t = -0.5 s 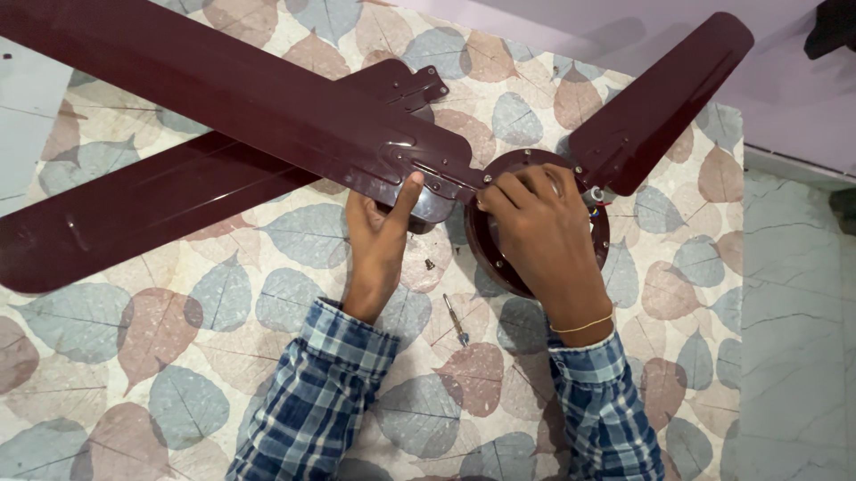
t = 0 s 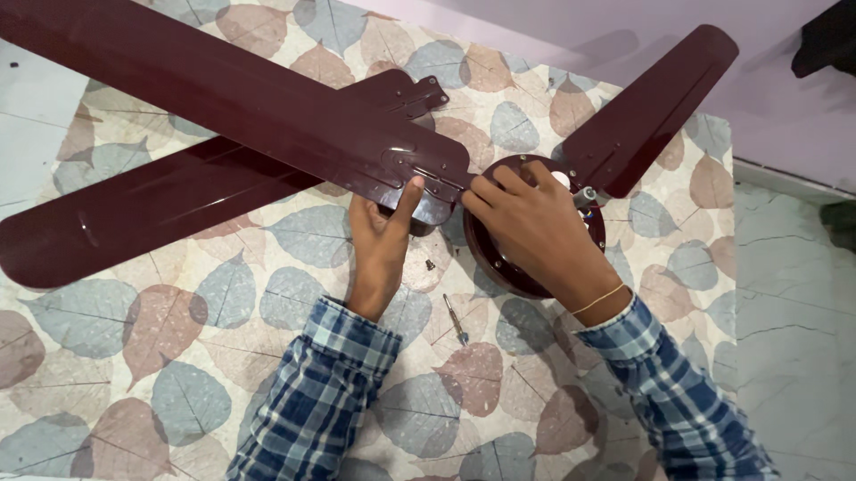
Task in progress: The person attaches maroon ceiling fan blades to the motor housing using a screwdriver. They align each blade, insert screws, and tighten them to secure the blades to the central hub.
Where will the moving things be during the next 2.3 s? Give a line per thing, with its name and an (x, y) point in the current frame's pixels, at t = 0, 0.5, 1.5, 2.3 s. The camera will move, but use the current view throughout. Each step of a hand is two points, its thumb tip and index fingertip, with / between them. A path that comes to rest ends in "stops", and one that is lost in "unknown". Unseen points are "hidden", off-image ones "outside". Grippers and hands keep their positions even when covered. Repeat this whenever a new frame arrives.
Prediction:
maroon fan blade: (230, 92) (223, 100) (241, 96) (242, 105)
right hand: (490, 213)/(478, 199) (466, 203)/(484, 187) (502, 205)/(493, 188) (446, 319)/(469, 305)

